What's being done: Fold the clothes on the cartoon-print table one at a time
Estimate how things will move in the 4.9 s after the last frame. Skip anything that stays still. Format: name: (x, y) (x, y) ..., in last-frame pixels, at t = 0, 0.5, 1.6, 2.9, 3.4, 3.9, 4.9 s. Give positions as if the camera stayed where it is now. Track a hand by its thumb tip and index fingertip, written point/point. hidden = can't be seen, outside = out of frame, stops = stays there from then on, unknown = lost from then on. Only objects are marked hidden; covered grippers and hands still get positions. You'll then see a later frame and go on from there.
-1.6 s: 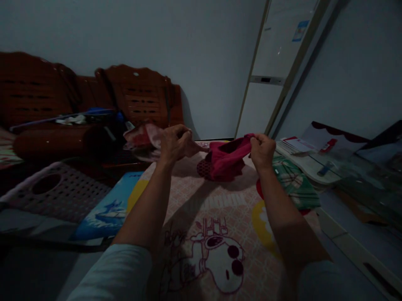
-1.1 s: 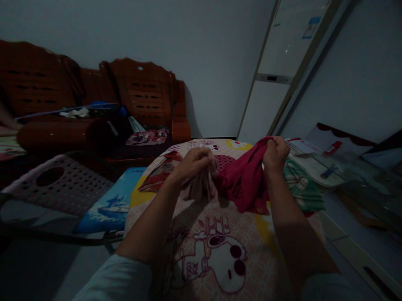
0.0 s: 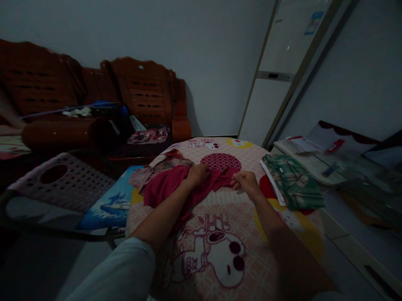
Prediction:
magenta garment: (175, 186) (162, 182) (177, 204) stops
green plaid garment: (294, 181) (289, 177) (147, 164) (197, 177) stops
white shirt with colorful print: (272, 182) (272, 182) (272, 182) (196, 150) (165, 162) (150, 185) (150, 185)
plain white garment: hidden hidden hidden (294, 181) (294, 181) (287, 179) (286, 178)
left hand: (207, 171)/(205, 169) (192, 162)/(192, 158) (172, 154)/(165, 149) (173, 138)/(173, 135) (174, 182)/(179, 174) (214, 176)/(217, 172) (222, 184)/(227, 180)
right hand: (233, 174)/(234, 180) (301, 181)/(298, 180) (253, 180)/(253, 184) (249, 172)/(247, 176) (261, 176)/(259, 178) (295, 184)/(294, 183) (292, 175)/(293, 177)

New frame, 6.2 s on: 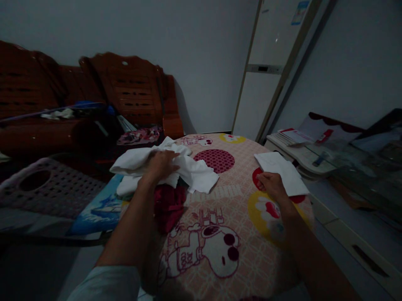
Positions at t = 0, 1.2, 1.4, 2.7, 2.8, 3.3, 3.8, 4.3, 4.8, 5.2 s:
plain white garment: (165, 165) (143, 162) (143, 162) (143, 162) (143, 162) (143, 162) hidden hidden hidden hidden
white shirt with black lettering: (281, 171) (276, 171) (276, 171) (224, 193) (222, 191) (158, 148) (146, 157) stops
gray shirt with white sleeves: hidden hidden hidden (284, 172) (284, 172) (284, 172) (279, 170) (280, 169) (233, 167) (223, 178)
left hand: (177, 166)/(179, 156) (195, 158)/(197, 154) (206, 165)/(208, 162) (228, 185)/(228, 179) (221, 174)/(221, 172) (161, 150)/(160, 143) (182, 157)/(180, 148) (175, 155)/(172, 147) (206, 169)/(207, 170) (205, 172)/(206, 163)
right hand: (257, 176)/(258, 182) (284, 181)/(283, 179) (283, 179)/(285, 178) (249, 173)/(250, 179) (247, 174)/(248, 180) (252, 176)/(254, 182) (286, 182)/(283, 178) (283, 182)/(279, 183) (270, 144)/(268, 143) (239, 172)/(240, 170)

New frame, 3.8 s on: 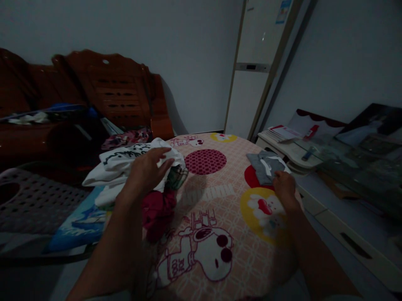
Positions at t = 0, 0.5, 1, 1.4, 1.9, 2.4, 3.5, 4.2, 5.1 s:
gray shirt with white sleeves: (269, 166) (270, 166) (221, 167) (213, 178) (215, 179) (210, 177) (204, 174) (218, 175) (216, 168)
left hand: (169, 160)/(167, 150) (162, 158)/(160, 149) (196, 171)/(197, 171) (196, 174)/(196, 164) (194, 174)/(193, 171) (184, 160)/(185, 164) (178, 159)/(178, 161) (196, 171)/(190, 159) (172, 158)/(167, 150)
right hand: (277, 178)/(274, 174) (274, 178)/(271, 180) (258, 142)/(257, 141) (231, 171)/(232, 169) (234, 169)/(236, 167) (233, 179)/(235, 177) (232, 170)/(232, 170) (242, 169)/(247, 167) (265, 165)/(269, 160)

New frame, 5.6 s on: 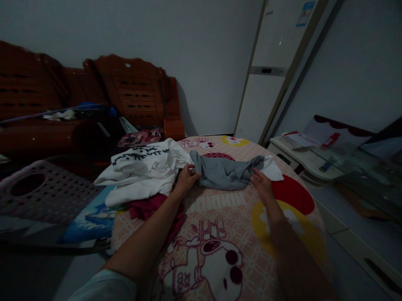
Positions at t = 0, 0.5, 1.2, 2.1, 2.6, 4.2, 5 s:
left hand: (201, 174)/(197, 168) (197, 167)/(197, 170) (214, 182)/(219, 176) (227, 179)/(222, 186) (228, 174)/(218, 182) (226, 173)/(222, 170) (233, 178)/(227, 184)
right hand: (250, 177)/(251, 170) (267, 172)/(264, 174) (240, 184)/(237, 183) (237, 195)/(232, 185) (236, 184)/(236, 188) (235, 187)/(234, 186) (237, 184)/(236, 182)

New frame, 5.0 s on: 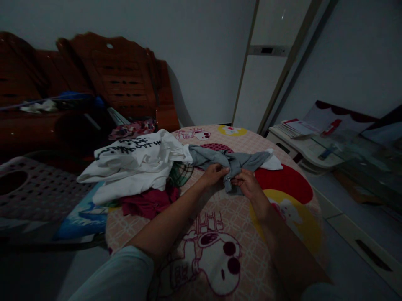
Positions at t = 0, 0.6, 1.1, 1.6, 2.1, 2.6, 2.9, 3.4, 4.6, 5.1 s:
left hand: (230, 170)/(224, 176) (226, 165)/(218, 170) (223, 163)/(215, 168) (224, 163)/(215, 168) (224, 165)/(216, 168) (224, 163)/(215, 167) (227, 165)/(219, 173) (229, 170)/(222, 177) (230, 171)/(223, 176) (230, 169)/(225, 174)
right hand: (234, 176)/(233, 174) (234, 171)/(234, 174) (229, 172)/(232, 179) (226, 177)/(229, 180) (228, 179)/(231, 181) (230, 178)/(233, 182) (231, 175)/(234, 179) (230, 178)/(233, 182) (232, 180)/(236, 183) (241, 171)/(242, 177)

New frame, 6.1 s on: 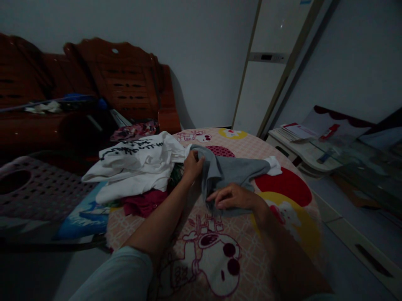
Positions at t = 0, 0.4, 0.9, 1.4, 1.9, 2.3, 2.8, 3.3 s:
gray shirt with white sleeves: (230, 176) (231, 183) (230, 183) (240, 188) (230, 191) (232, 193) (237, 189) (231, 193)
left hand: (203, 157)/(200, 152) (218, 175)/(218, 167) (205, 171)/(207, 157) (210, 184)/(208, 186) (197, 163)/(195, 157) (211, 175)/(211, 175) (235, 220)/(234, 219) (197, 161)/(199, 161)
right hand: (220, 204)/(219, 203) (248, 170)/(251, 179) (247, 183)/(249, 183) (271, 173)/(270, 176) (255, 169)/(257, 162) (253, 170)/(254, 161) (257, 169)/(255, 163) (275, 171)/(274, 168)

